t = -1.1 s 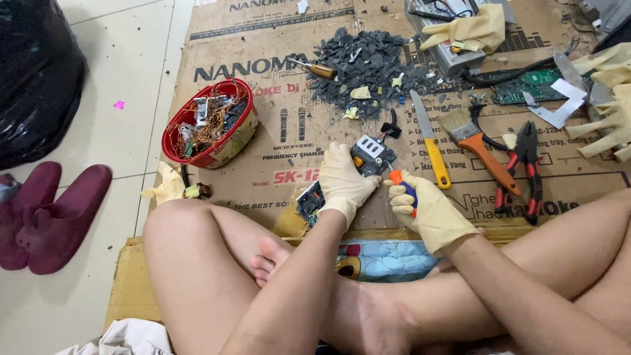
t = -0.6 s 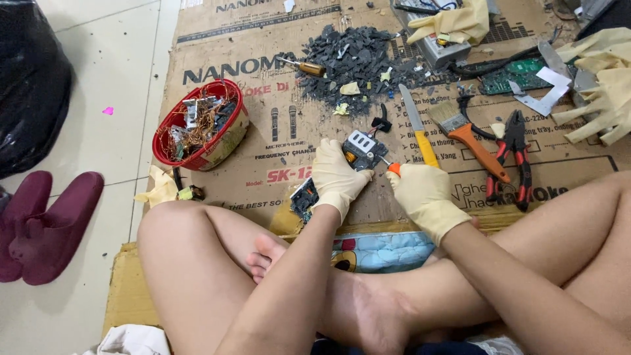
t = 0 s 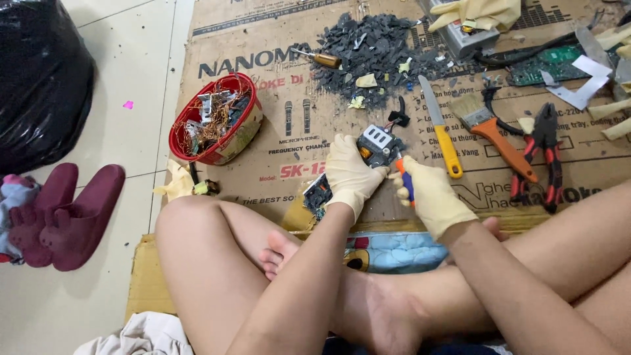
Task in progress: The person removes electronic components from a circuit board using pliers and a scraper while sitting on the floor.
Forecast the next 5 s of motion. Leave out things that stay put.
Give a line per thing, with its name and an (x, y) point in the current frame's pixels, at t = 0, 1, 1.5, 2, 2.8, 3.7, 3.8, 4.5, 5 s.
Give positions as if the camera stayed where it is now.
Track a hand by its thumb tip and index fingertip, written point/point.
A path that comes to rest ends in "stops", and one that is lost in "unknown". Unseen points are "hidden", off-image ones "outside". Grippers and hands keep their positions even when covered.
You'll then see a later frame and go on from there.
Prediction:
orange and blue handled screwdriver: (403, 172) (410, 173) (401, 172) (403, 172) (423, 148) (425, 149) (420, 156) (424, 154) (413, 159)
right hand: (408, 151)/(403, 172) (403, 177)/(405, 178) (398, 174)/(400, 188) (397, 174)/(405, 186) (418, 148)/(418, 156) (426, 149)/(428, 164) (417, 158)/(421, 169) (417, 158)/(422, 169) (412, 160)/(418, 169)

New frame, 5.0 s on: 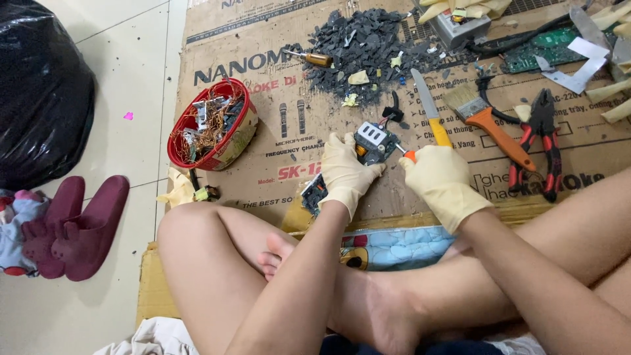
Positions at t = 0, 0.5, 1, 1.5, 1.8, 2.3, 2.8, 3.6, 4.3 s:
circuit board with metal-capped component: (366, 150) (369, 151) (368, 151) (373, 150) (372, 167) (373, 159) (378, 163) (382, 160) (380, 158)
orange and blue handled screwdriver: (410, 156) (396, 164) (405, 160) (423, 150) (430, 172) (425, 179) (422, 167) (420, 149) (411, 140)
left hand: (386, 170)/(351, 135) (382, 169)/(353, 144) (383, 173)/(353, 142) (386, 175)/(357, 141) (371, 199)/(368, 147) (387, 189)/(359, 142) (389, 193)/(366, 142) (391, 188)/(369, 140) (389, 187)/(367, 149)
right hand: (409, 157)/(415, 166) (398, 149)/(396, 161) (398, 164)/(411, 177) (424, 149)/(417, 164) (415, 184)/(425, 177) (420, 187)/(423, 179) (416, 174)/(426, 167) (419, 160)/(430, 153) (413, 150)/(426, 139)

